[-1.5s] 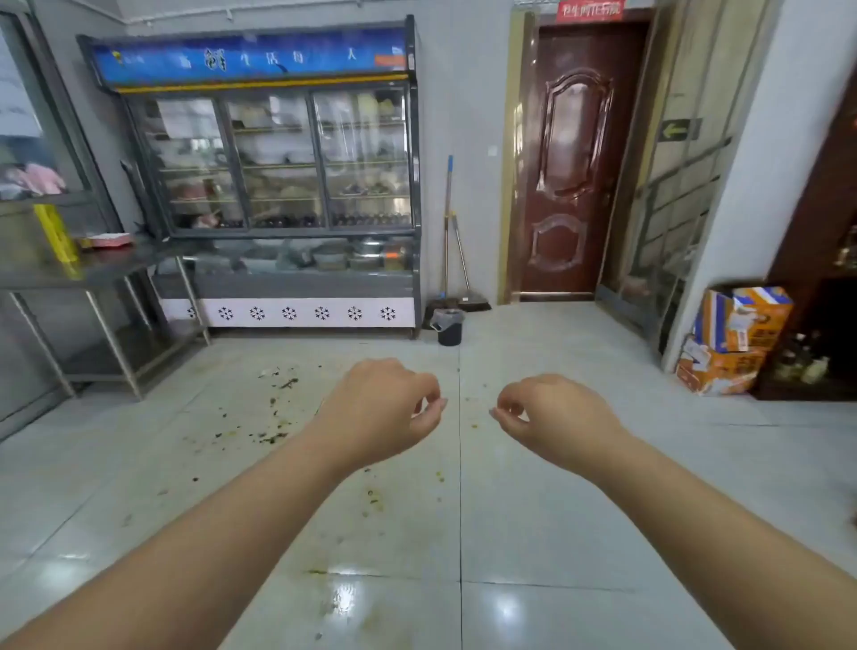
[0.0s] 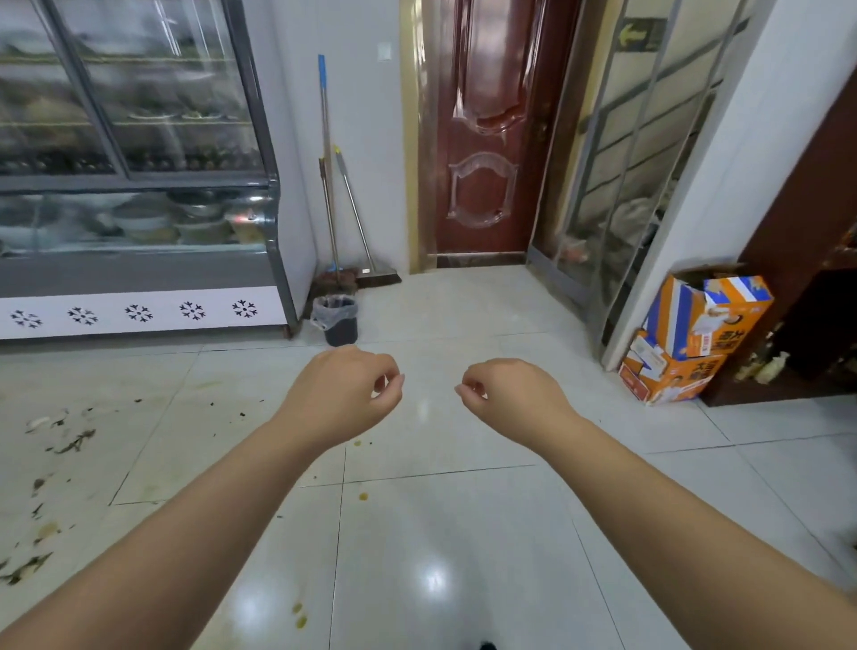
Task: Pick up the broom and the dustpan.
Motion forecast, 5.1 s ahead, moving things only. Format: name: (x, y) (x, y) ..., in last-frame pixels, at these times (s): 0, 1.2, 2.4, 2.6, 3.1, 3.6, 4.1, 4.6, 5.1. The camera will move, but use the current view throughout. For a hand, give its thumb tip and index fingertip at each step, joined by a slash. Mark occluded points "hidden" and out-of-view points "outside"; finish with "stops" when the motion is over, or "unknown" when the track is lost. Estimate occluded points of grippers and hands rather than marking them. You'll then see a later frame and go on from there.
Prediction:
grey broom with yellow hanging loop: (360, 228) (360, 228) (360, 228) (360, 228) (360, 228) (360, 228) (353, 225) (366, 214) (370, 191)
left hand: (400, 367)/(398, 377) (405, 173)/(403, 180) (381, 177)/(380, 181) (374, 171)/(373, 174) (357, 164)/(357, 169) (340, 167)/(340, 172) (336, 173)/(335, 177) (348, 166)/(347, 171) (380, 169)/(380, 174)
right hand: (459, 374)/(465, 385) (434, 177)/(437, 185) (401, 175)/(404, 180) (389, 168)/(393, 173) (370, 165)/(374, 164) (347, 172)/(350, 177) (339, 178)/(342, 181) (358, 166)/(359, 164) (376, 139)/(377, 141)

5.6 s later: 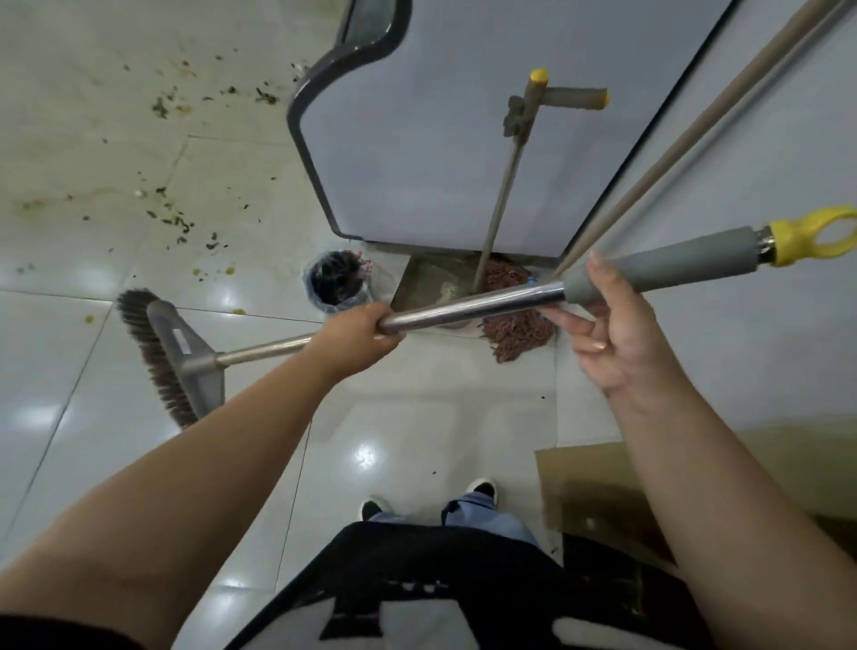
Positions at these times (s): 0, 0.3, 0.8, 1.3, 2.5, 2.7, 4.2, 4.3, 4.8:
grey broom with yellow hanging loop: (435, 315) (356, 355) (407, 360) (457, 337) (603, 259) (618, 252) (518, 368) (500, 381) (426, 401)
long-handled grey dustpan: (479, 268) (479, 268) (479, 268) (479, 268) (501, 149) (494, 147) (388, 406) (364, 423) (260, 515)
left hand: (403, 333)/(395, 327) (311, 380)/(300, 388) (335, 400)/(321, 403) (423, 340)/(423, 319) (570, 82)/(575, 102) (561, 92)/(565, 107) (341, 360)/(329, 375) (298, 391)/(287, 415) (108, 509)/(157, 560)
right hand: (586, 252)/(578, 270) (422, 308)/(388, 370) (325, 331)/(365, 374) (468, 314)/(484, 340) (664, 177)/(703, 168) (683, 166)/(733, 151) (565, 373)/(588, 388) (532, 395)/(560, 407) (432, 436)/(446, 458)

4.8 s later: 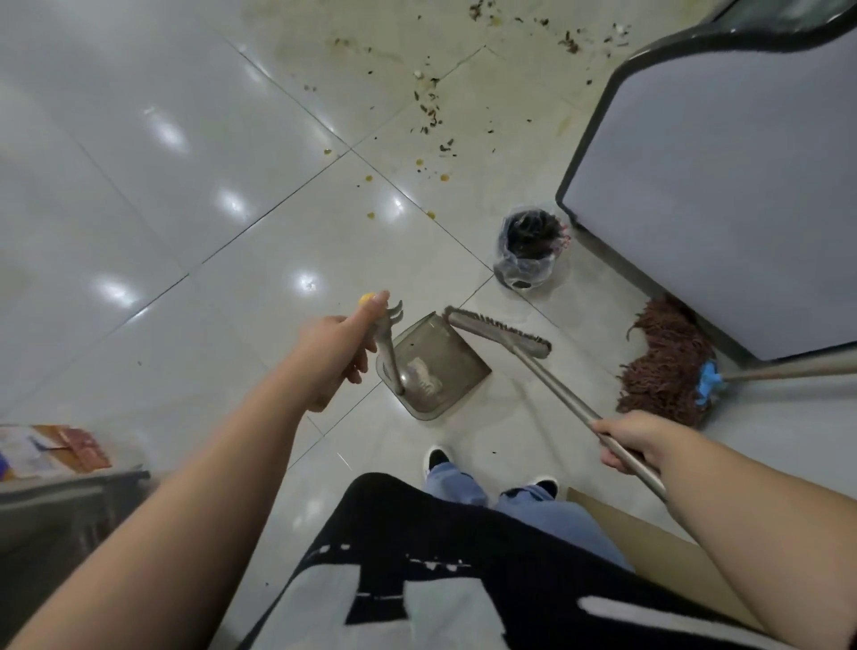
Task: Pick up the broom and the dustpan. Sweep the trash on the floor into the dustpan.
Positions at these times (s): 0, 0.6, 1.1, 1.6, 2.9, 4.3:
grey broom with yellow hanging loop: (562, 393) (491, 366) (475, 259) (484, 136) (366, 25) (393, 23)
long-handled grey dustpan: (408, 375) (394, 377) (368, 312) (346, 149) (286, 40) (275, 33)
left hand: (383, 288)/(374, 349) (345, 297)/(340, 357) (276, 177)/(292, 242) outside/(286, 46) outside outside
right hand: (592, 424)/(602, 450) (512, 400)/(529, 405) (500, 285)/(518, 292) (516, 150)/(523, 152) (396, 12)/(413, 17) (423, 0)/(432, 7)

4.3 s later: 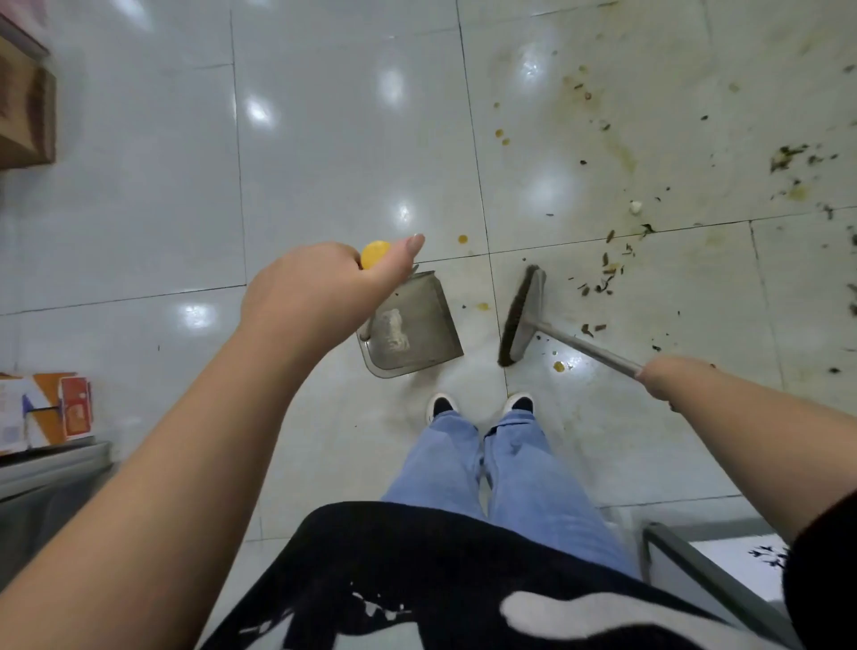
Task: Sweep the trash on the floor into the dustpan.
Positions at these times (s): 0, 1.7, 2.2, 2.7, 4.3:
grey broom with yellow hanging loop: (589, 350) hidden (817, 410) (792, 468) (736, 211)
long-handled grey dustpan: (395, 332) (714, 328) (701, 312) (695, 320) outside
left hand: (418, 236)/(355, 307) (804, 253)/(684, 286) (843, 247)/(698, 249) (802, 217)/(671, 221) outside

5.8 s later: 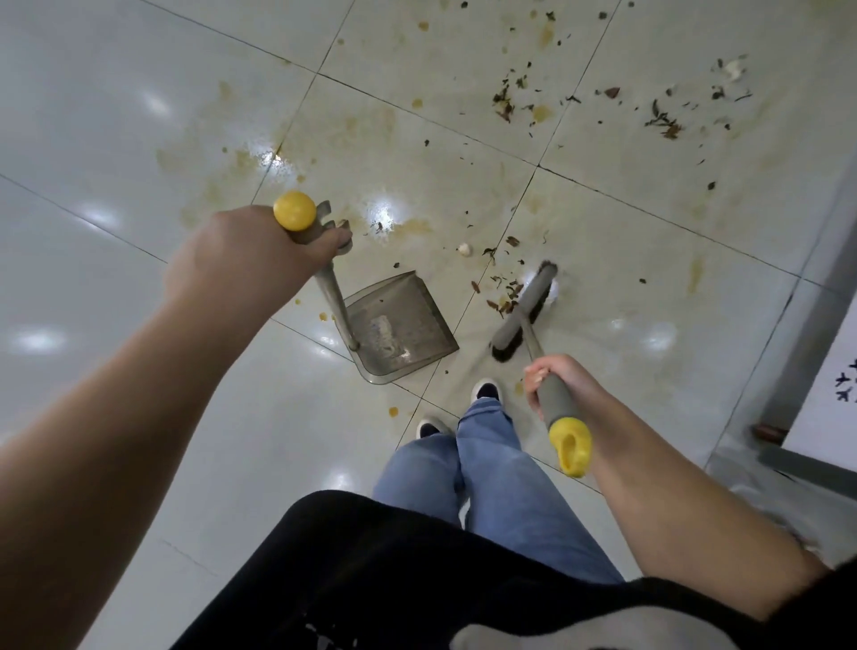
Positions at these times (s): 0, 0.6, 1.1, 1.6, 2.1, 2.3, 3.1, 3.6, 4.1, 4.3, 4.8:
grey broom with yellow hanging loop: (534, 348) (485, 393) (355, 467) (389, 442) (416, 466) (387, 473) (407, 453) (415, 340) (488, 279) (463, 285) (252, 273)
long-handled grey dustpan: (375, 332) (273, 393) (102, 465) (150, 446) (156, 458) (164, 453) (135, 442) (203, 371) (257, 347) (239, 367) (84, 411)
left hand: (345, 226)/(278, 265) (231, 249)/(152, 281) (105, 349)/(23, 374) (150, 345)/(61, 379) (167, 343)/(97, 373) (170, 343)/(96, 373) (166, 314)/(100, 345) (195, 290)/(125, 325) (209, 288)/(166, 321) (189, 287)/(136, 329) outside
right hand: (527, 367)/(548, 368) (485, 414)/(497, 422) (357, 475)/(365, 486) (389, 475)/(419, 460) (415, 491)/(406, 528) (373, 500)/(381, 513) (395, 512)/(416, 461) (423, 341)/(429, 353) (507, 286)/(516, 291) (474, 293)/(484, 299) (261, 266)/(258, 279)

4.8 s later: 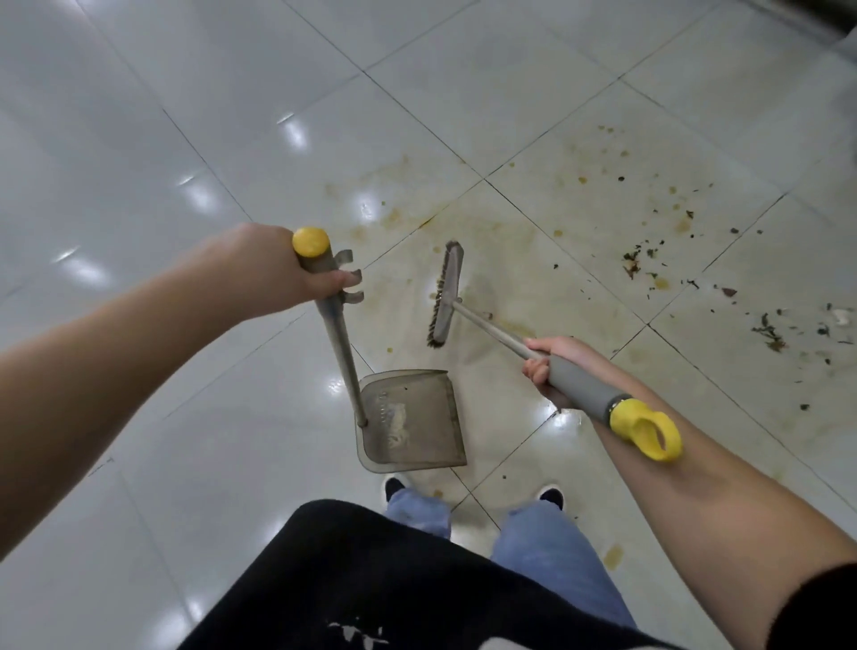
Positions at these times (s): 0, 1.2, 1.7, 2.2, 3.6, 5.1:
grey broom with yellow hanging loop: (516, 346) (548, 290) (483, 268) (643, 334) outside (674, 308)
long-handled grey dustpan: (382, 413) (352, 160) (350, 164) (492, 178) (741, 235) (643, 157)
left hand: (356, 271)/(299, 284) (399, 121)/(349, 115) (402, 125)/(353, 113) (538, 107)/(490, 101) (836, 208)/(790, 187) (710, 130)/(668, 114)
right hand: (519, 342)/(527, 355) (549, 305)/(558, 297) (486, 283)/(492, 279) (654, 350)/(658, 350) outside (665, 315)/(679, 310)

